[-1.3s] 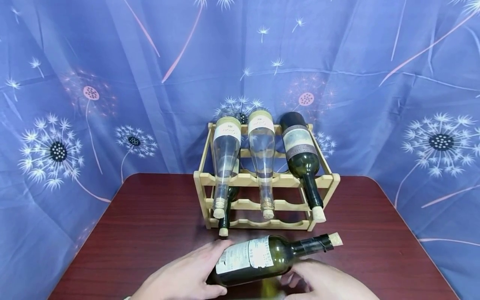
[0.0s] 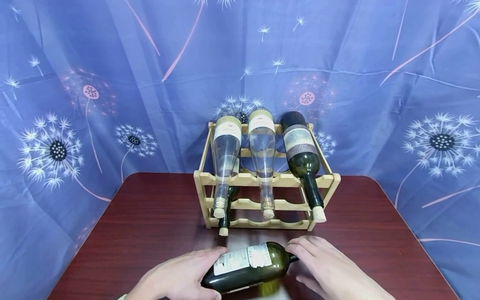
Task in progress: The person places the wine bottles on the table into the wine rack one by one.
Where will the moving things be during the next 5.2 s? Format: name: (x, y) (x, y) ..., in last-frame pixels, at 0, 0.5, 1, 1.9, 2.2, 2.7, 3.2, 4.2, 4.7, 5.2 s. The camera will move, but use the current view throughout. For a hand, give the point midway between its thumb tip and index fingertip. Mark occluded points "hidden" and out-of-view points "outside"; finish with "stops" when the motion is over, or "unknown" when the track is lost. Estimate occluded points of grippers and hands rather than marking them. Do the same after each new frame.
dark green wine bottle with a white and blue label: (261, 262) (262, 267) (262, 269) (262, 268) (263, 267) (264, 267) (267, 271) (269, 270) (277, 267) (291, 258)
left hand: (227, 271) (228, 275) (228, 276) (228, 272) (229, 271) (228, 270) (230, 270) (231, 270) (226, 270) (217, 262)
right hand: (292, 265) (292, 264) (289, 267) (292, 266) (293, 264) (294, 264) (300, 267) (300, 272) (311, 271) (325, 265)

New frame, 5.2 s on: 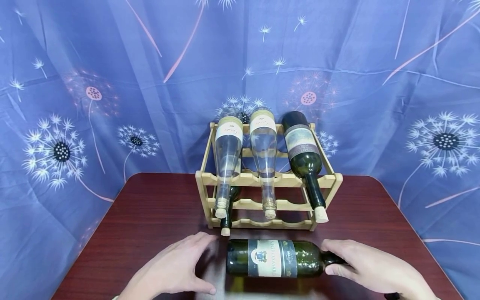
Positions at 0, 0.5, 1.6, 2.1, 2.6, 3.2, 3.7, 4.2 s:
dark green wine bottle with a white and blue label: (293, 258) (297, 251) (300, 230) (301, 230) (296, 235) (294, 240) (289, 238) (281, 231)
left hand: (219, 262) (207, 251) (199, 236) unknown
right hand: (327, 266) (331, 261) (333, 251) (331, 255) (324, 265) (322, 275) (314, 279) (302, 277)

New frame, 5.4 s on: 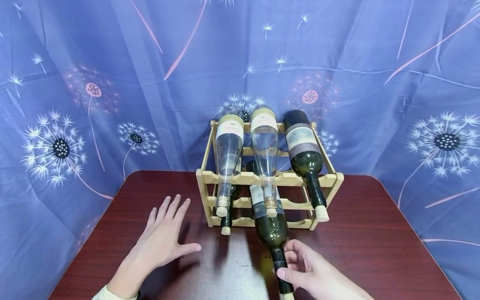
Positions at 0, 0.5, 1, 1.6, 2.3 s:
dark green wine bottle with a white and blue label: (270, 215) (268, 208) (266, 201) (264, 187) hidden
right hand: (283, 263) (277, 252) (276, 243) (271, 226) unknown

